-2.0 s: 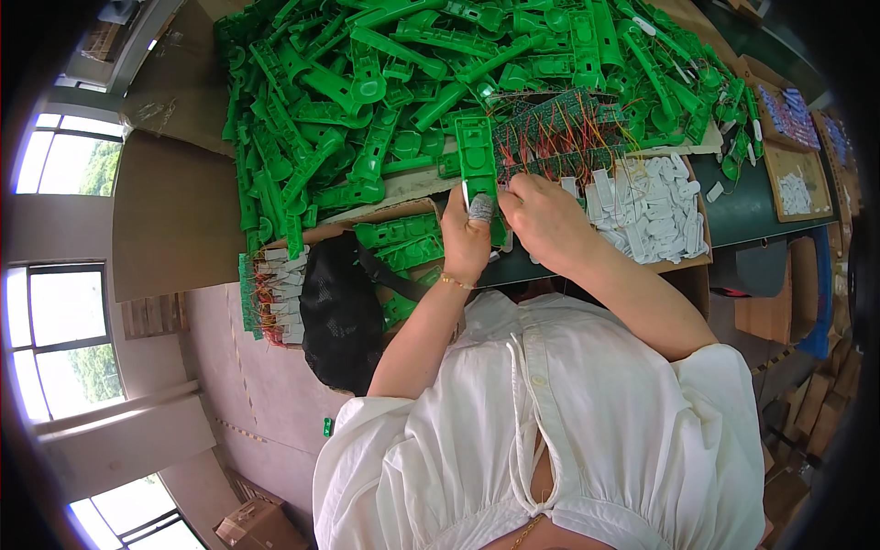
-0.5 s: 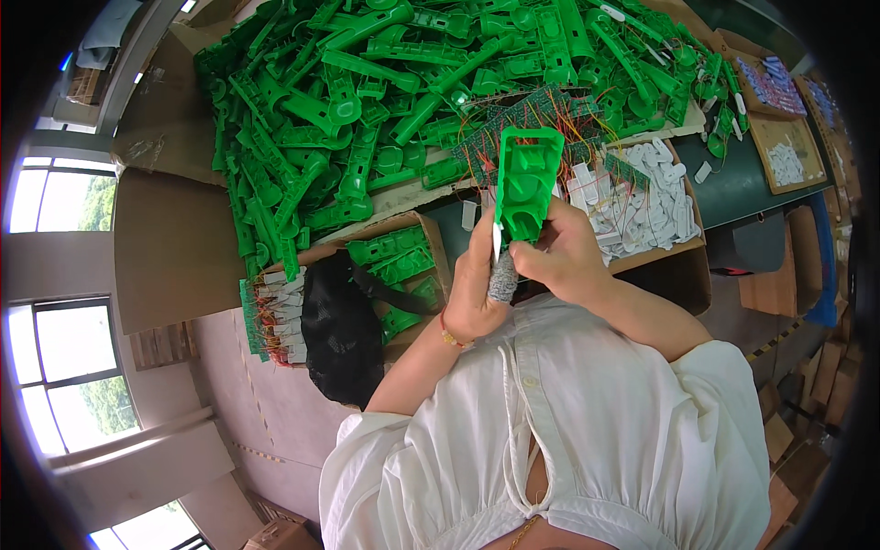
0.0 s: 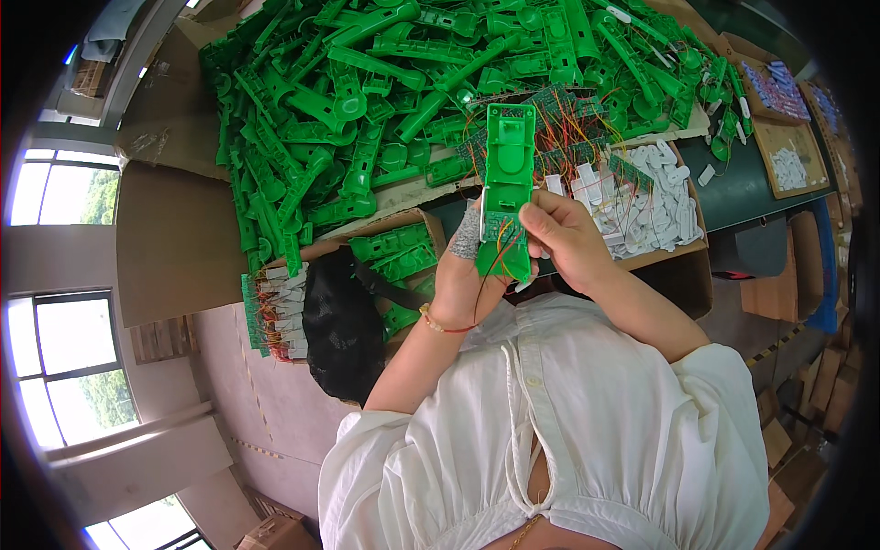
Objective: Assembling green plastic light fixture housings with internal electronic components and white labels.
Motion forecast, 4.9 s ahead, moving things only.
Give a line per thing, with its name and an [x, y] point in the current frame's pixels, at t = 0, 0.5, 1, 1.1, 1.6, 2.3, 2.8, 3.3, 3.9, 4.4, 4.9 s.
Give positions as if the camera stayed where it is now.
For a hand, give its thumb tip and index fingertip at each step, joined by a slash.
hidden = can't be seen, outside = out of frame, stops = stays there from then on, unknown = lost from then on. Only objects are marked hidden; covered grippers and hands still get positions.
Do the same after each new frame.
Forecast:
green plastic housing shell: [506, 190] [514, 207] [495, 223] [480, 222] [382, 237] [382, 257] stops
small circuit board with wires: [500, 231] hidden hidden hidden hidden [392, 266] stops
green plastic housing shell: hidden hidden hidden hidden hidden [387, 191] [403, 168] [432, 172] [517, 205] [509, 189] [514, 197]
small white oblong plastic piece: hidden hidden hidden hidden hidden [680, 174] [676, 171] [555, 210] [539, 210] [544, 214] [536, 216]
left hand: [477, 210]/[511, 191] [469, 239]/[462, 225] [466, 251]/[466, 284] [461, 252]/[435, 252] [375, 236]/[346, 208] [375, 187]/[369, 176] [386, 198]/[379, 175] [460, 188]/[455, 177] [522, 274]/[510, 186] [502, 237]/[425, 174] [490, 241]/[433, 192]
right hand: [520, 212]/[507, 215] [522, 206]/[501, 169] [508, 212]/[487, 193] [509, 210]/[489, 197] [673, 224]/[677, 208] [680, 189]/[677, 178] [662, 195]/[647, 181] [556, 208]/[545, 209] [547, 202]/[540, 177] [549, 217]/[545, 200] [541, 223]/[539, 210]

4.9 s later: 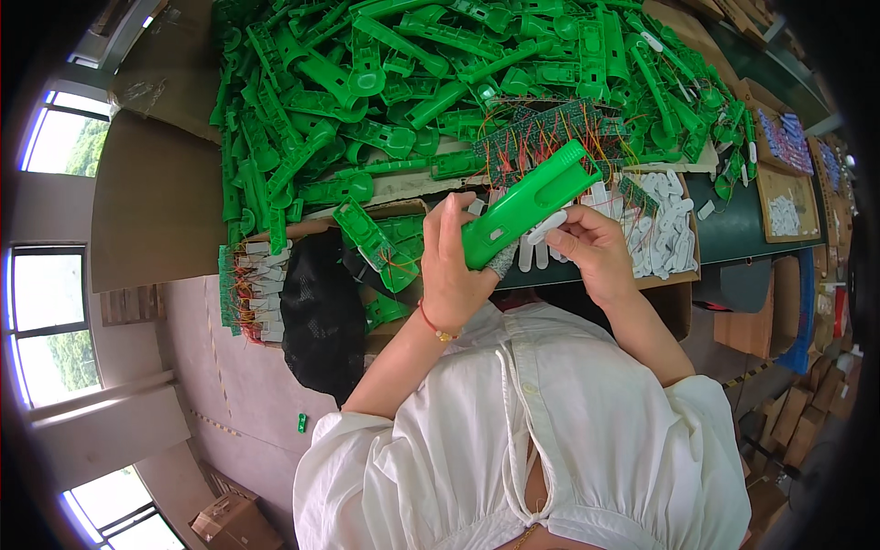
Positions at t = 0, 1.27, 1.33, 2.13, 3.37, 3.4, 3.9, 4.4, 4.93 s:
green plastic housing shell: [529, 205] [518, 210] [517, 211] [170, 287] hidden hidden hidden hidden hidden
small white oblong plastic piece: [546, 227] [560, 236] [561, 238] [576, 223] [566, 249] [563, 248] [553, 259] [549, 247] [539, 260]
green plastic housing shell: hidden hidden hidden hidden hidden hidden hidden [400, 214] [474, 244]
left hand: [494, 245]/[452, 187] [499, 245]/[451, 219] [499, 246]/[449, 217] [190, 317]/[186, 293] [182, 308]/[177, 305] [176, 306]/[172, 302] [320, 138]/[330, 143] [379, 205]/[380, 202] [427, 229]/[424, 243]
right hand: [551, 234]/[550, 221] [568, 232]/[579, 231] [566, 234]/[578, 233] [581, 225]/[572, 211] [563, 253]/[566, 251] [560, 252]/[563, 252] [551, 262]/[551, 258] [555, 248]/[544, 238] [545, 259]/[533, 253]

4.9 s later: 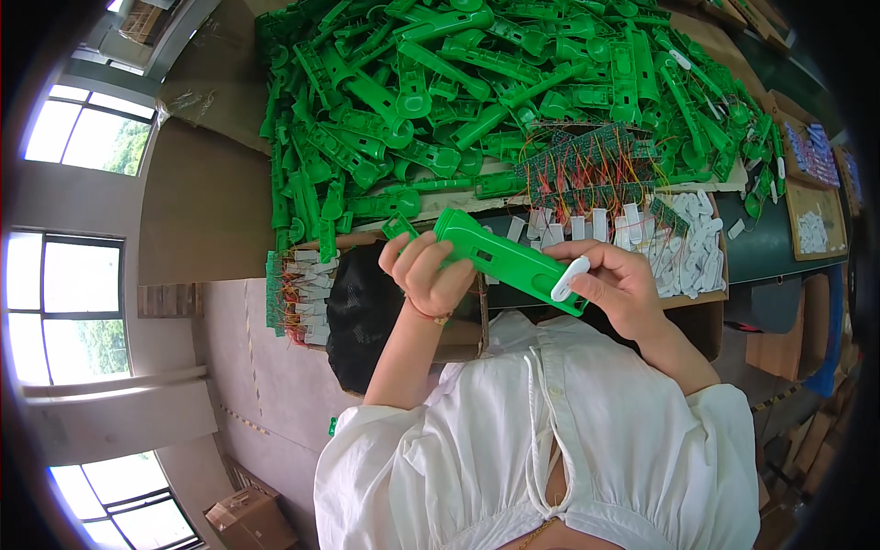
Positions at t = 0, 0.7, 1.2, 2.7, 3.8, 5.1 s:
small white oblong plastic piece: [571, 278] [571, 288] [555, 277] [556, 287] hidden hidden
green plastic housing shell: [512, 261] [507, 272] [484, 275] [492, 278] [364, 166] [348, 207]
green plastic housing shell: [410, 241] [414, 251] [406, 250] [405, 249] [334, 260] [327, 250]
left hand: [469, 246]/[466, 259] [472, 246]/[478, 246] [473, 263]/[490, 260] [466, 261]/[477, 248] [369, 268]/[366, 253] [374, 253]/[366, 238]
right hand: [575, 276]/[565, 271] [572, 293]/[576, 284] [557, 279]/[556, 272] [555, 291]/[564, 283] [420, 158]/[422, 171] [417, 196]/[401, 210]

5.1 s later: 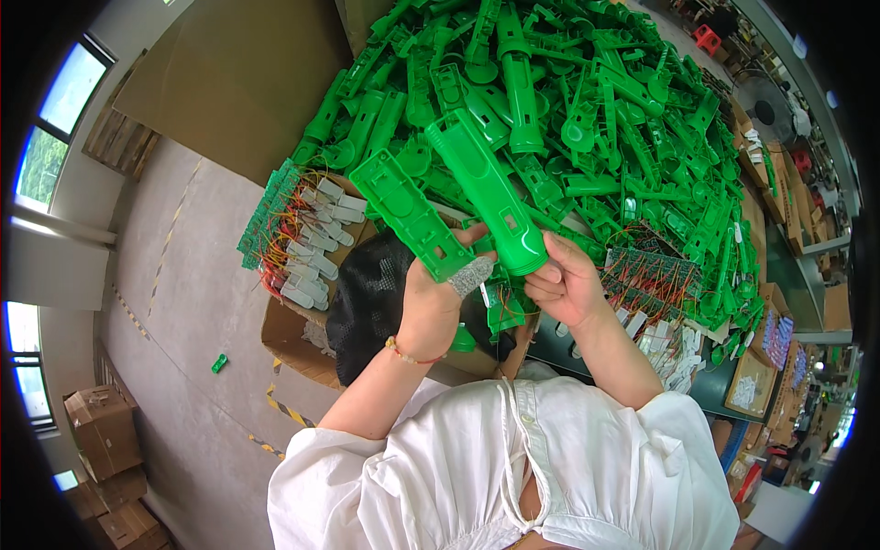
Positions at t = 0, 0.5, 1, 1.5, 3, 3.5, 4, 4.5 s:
green plastic housing shell: [485, 192] [504, 32] [504, 32] [504, 32] [504, 32] [504, 32] hidden hidden
green plastic housing shell: [413, 217] [408, 225] [410, 230] [214, 273] hidden hidden hidden hidden
green plastic housing shell: hidden hidden [517, 126] [511, 210] [547, 245] [549, 235] [555, 258] [566, 236]
green housing shell with switch hole: [520, 103] [520, 103] [520, 103] [520, 103] [533, 173] [492, 137] [552, 159] [580, 139]
left hand: [478, 257]/[470, 234] [457, 265]/[453, 241] [451, 269]/[450, 247] [248, 279]/[245, 247] [503, 163]/[538, 150] [458, 154]/[483, 156] [497, 185]/[530, 179] [553, 198]/[526, 146]
right hand: [552, 229]/[524, 230] [533, 159]/[539, 157] [547, 181]/[540, 172] [558, 233]/[558, 213] [585, 279]/[591, 259] [595, 267]/[596, 248] [601, 265]/[602, 240] [569, 272]/[571, 259]

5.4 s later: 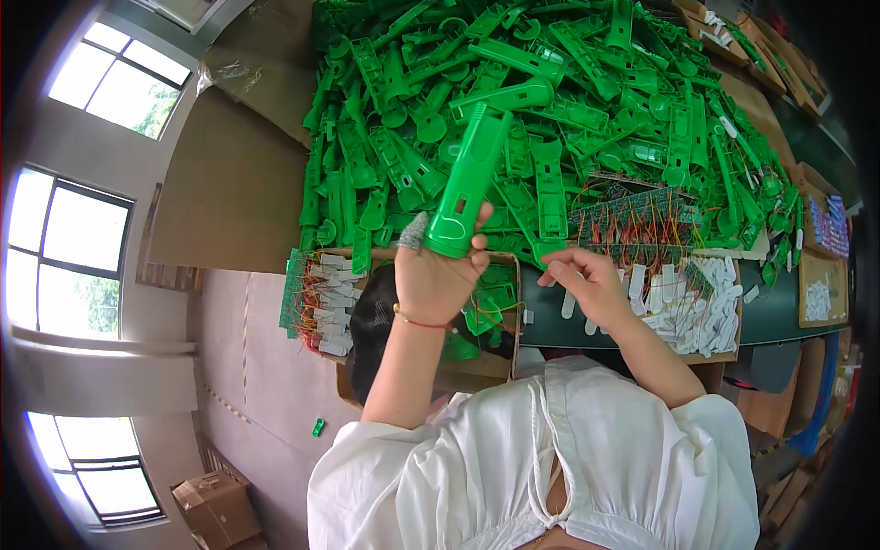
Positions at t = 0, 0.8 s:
green plastic housing shell: [469, 180] [551, 253]
left hand: [421, 211]/[465, 192] [546, 277]/[587, 255]
right hand: [554, 265]/[545, 259] [628, 302]/[613, 282]

